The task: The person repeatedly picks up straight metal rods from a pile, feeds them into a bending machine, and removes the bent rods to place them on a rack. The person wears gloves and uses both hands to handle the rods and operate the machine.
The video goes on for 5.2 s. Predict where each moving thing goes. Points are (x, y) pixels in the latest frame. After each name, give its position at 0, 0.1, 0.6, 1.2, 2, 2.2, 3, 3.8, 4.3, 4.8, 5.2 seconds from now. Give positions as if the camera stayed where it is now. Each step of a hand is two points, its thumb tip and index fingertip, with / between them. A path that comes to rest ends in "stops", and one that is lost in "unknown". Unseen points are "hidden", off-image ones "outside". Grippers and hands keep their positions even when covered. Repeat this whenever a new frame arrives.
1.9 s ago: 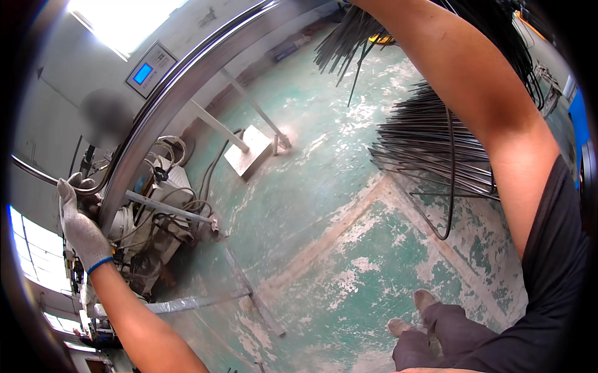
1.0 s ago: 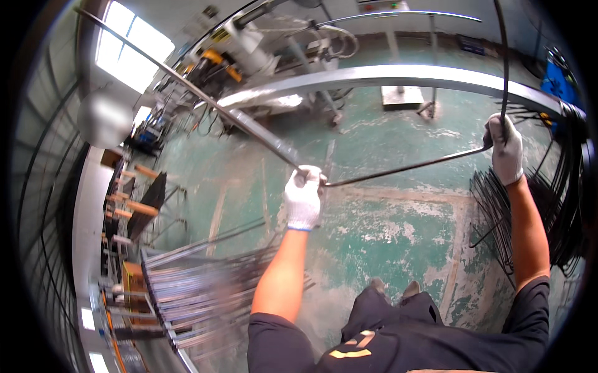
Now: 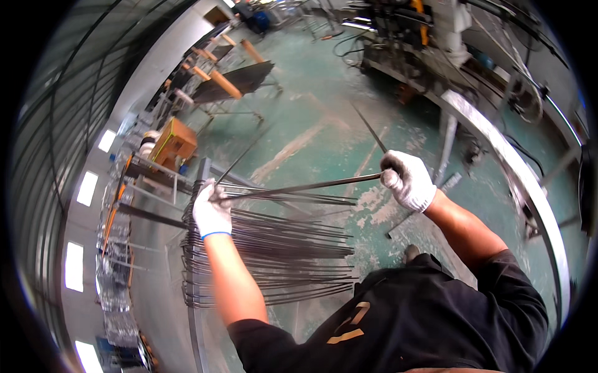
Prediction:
U-shaped bent metal rod: (304, 187) (287, 169) (250, 140) (232, 216) (207, 214) (206, 227) hidden hidden hidden hidden hidden
left hand: (211, 185)/(211, 179) (208, 170)/(203, 164) (204, 124)/(198, 116) (189, 185)/(187, 179) (182, 206)/(181, 210) (182, 213)/(182, 216) (260, 123)/(261, 124) (312, 85)/(313, 86) (322, 69)/(322, 70) (328, 79)/(328, 80) (332, 83)/(333, 84)
right hand: (379, 174)/(386, 169) (357, 159)/(365, 158) (299, 159)/(298, 158) (312, 123)/(312, 124) (302, 110)/(304, 110) (308, 109)/(310, 110) (305, 76)/(310, 78) (403, 54)/(408, 56) (410, 46)/(412, 45) stops

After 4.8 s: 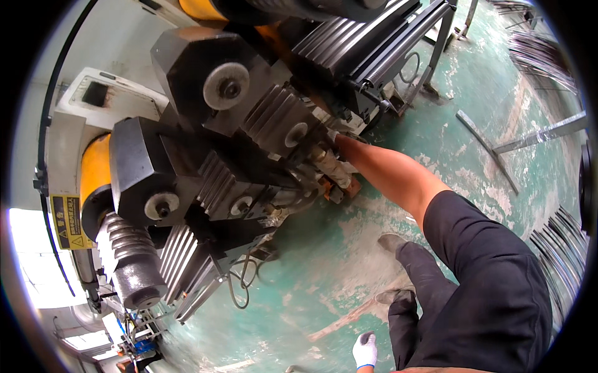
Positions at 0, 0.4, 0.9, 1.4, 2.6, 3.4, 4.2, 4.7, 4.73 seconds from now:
left hand: (372, 335)/(372, 332) (380, 324)/(380, 322) (377, 322)/(377, 321) (377, 319)/(377, 317) (374, 316)/(374, 315) (372, 319)/(372, 317) outside outside outside
right hand: (309, 144)/(304, 136) (311, 144)/(307, 137) (304, 139)/(301, 132) (303, 133)/(301, 127) (312, 131)/(312, 126) (315, 129)/(317, 124) (316, 353)/(316, 346) outside outside

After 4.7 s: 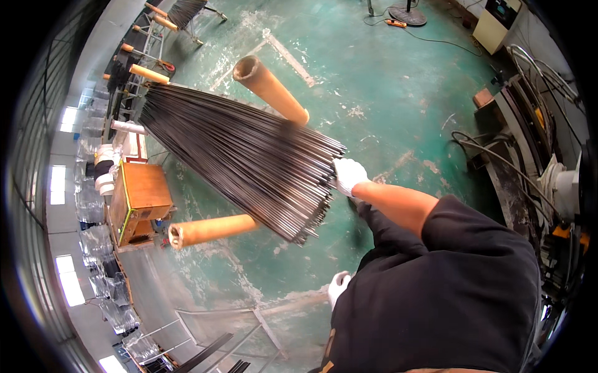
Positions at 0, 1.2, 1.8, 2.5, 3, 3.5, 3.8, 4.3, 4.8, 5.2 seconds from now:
small bundle of metal rods: hidden hidden (243, 115) (260, 145) (334, 233) (485, 275) (534, 292) (559, 292) (565, 283) (564, 292)
left hand: (347, 276)/(347, 274) (292, 247)/(292, 244) (294, 260)/(295, 257) (282, 200)/(291, 201) (294, 176)/(294, 183) (433, 173)/(439, 186) (556, 218)/(554, 213) (564, 138)/(563, 144) (572, 160)/(568, 163) (578, 198)/(574, 200)
right hand: (335, 181)/(337, 166) (314, 160)/(319, 160) (326, 148)/(328, 148) (351, 216)/(365, 211) (438, 313)/(442, 311) (502, 320)/(504, 316) (529, 309)/(529, 306) (554, 307)/(555, 304) unknown

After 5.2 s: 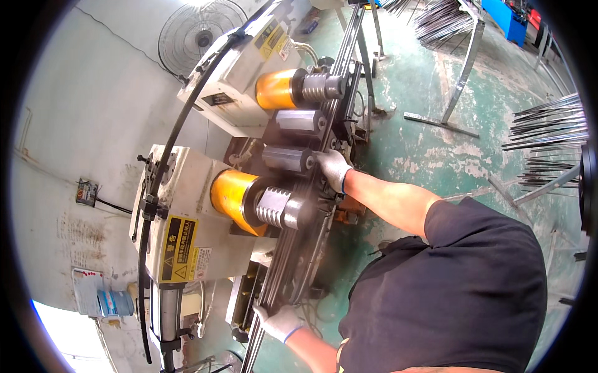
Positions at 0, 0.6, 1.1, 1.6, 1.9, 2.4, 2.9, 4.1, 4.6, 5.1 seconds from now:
small bundle of metal rods: (318, 163) (317, 176) (322, 158) (319, 173) (337, 146) (289, 234) (290, 233) (311, 144) stops
left hand: (253, 307)/(258, 299) (253, 317)/(257, 304) (250, 334)/(252, 325) (258, 330)/(262, 312) outside outside outside outside (311, 314)/(312, 309) (326, 311)/(330, 309)
right hand: (312, 153)/(307, 156) (330, 152)/(329, 154) (372, 169)/(369, 174) (356, 206)/(357, 204) (393, 218)/(396, 221) (389, 263)/(394, 261) (379, 270)/(383, 266) (389, 258)/(399, 253) (368, 202)/(374, 203) (424, 226)/(430, 224)

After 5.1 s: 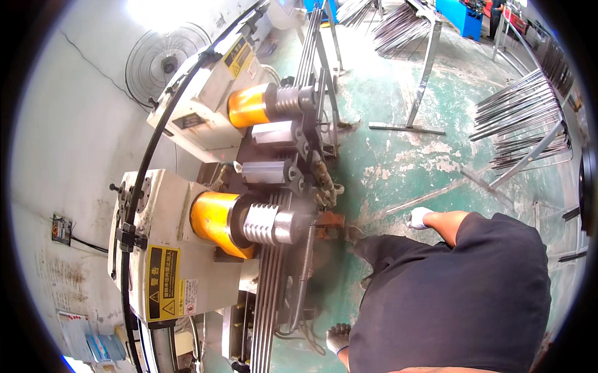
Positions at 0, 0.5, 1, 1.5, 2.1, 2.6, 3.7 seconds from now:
left hand: (326, 329)/(330, 327) (291, 347)/(291, 341) outside outside/(136, 369) (80, 179)/(57, 174) (90, 178)/(76, 179) (82, 173)/(73, 177)
right hand: (407, 226)/(413, 223) (370, 202)/(373, 200) (313, 145)/(312, 141) (295, 43)/(296, 39) outside/(202, 5) (212, 8)/(206, 4) (209, 10)/(203, 8)

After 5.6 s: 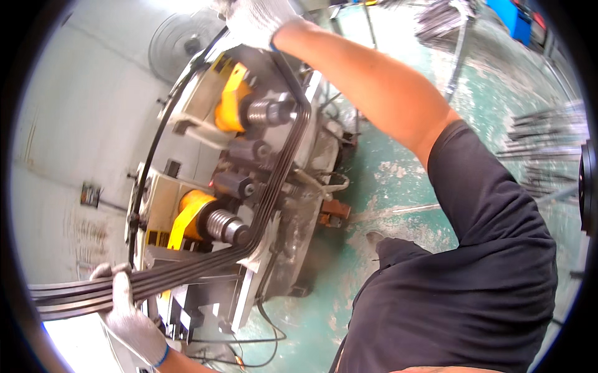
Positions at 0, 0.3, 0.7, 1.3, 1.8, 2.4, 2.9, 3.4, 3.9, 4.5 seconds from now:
small bundle of metal rods: (280, 177) (559, 285) hidden hidden hidden hidden hidden hidden hidden hidden
U-shaped bent metal rod: hidden hidden hidden hidden hidden hidden hidden (579, 203) (572, 187) (551, 178)
left hand: (114, 273)/(107, 263) (225, 266)/(217, 252) (440, 230)/(446, 224) (558, 198)/(558, 192) (580, 163)/(580, 153) (582, 162)/(582, 158) unknown
right hand: (220, 2)/(228, 7) (448, 39)/(453, 46) (581, 168)/(583, 163) (571, 156)/(572, 159) (545, 164)/(543, 165) (560, 169)/(559, 164) unknown

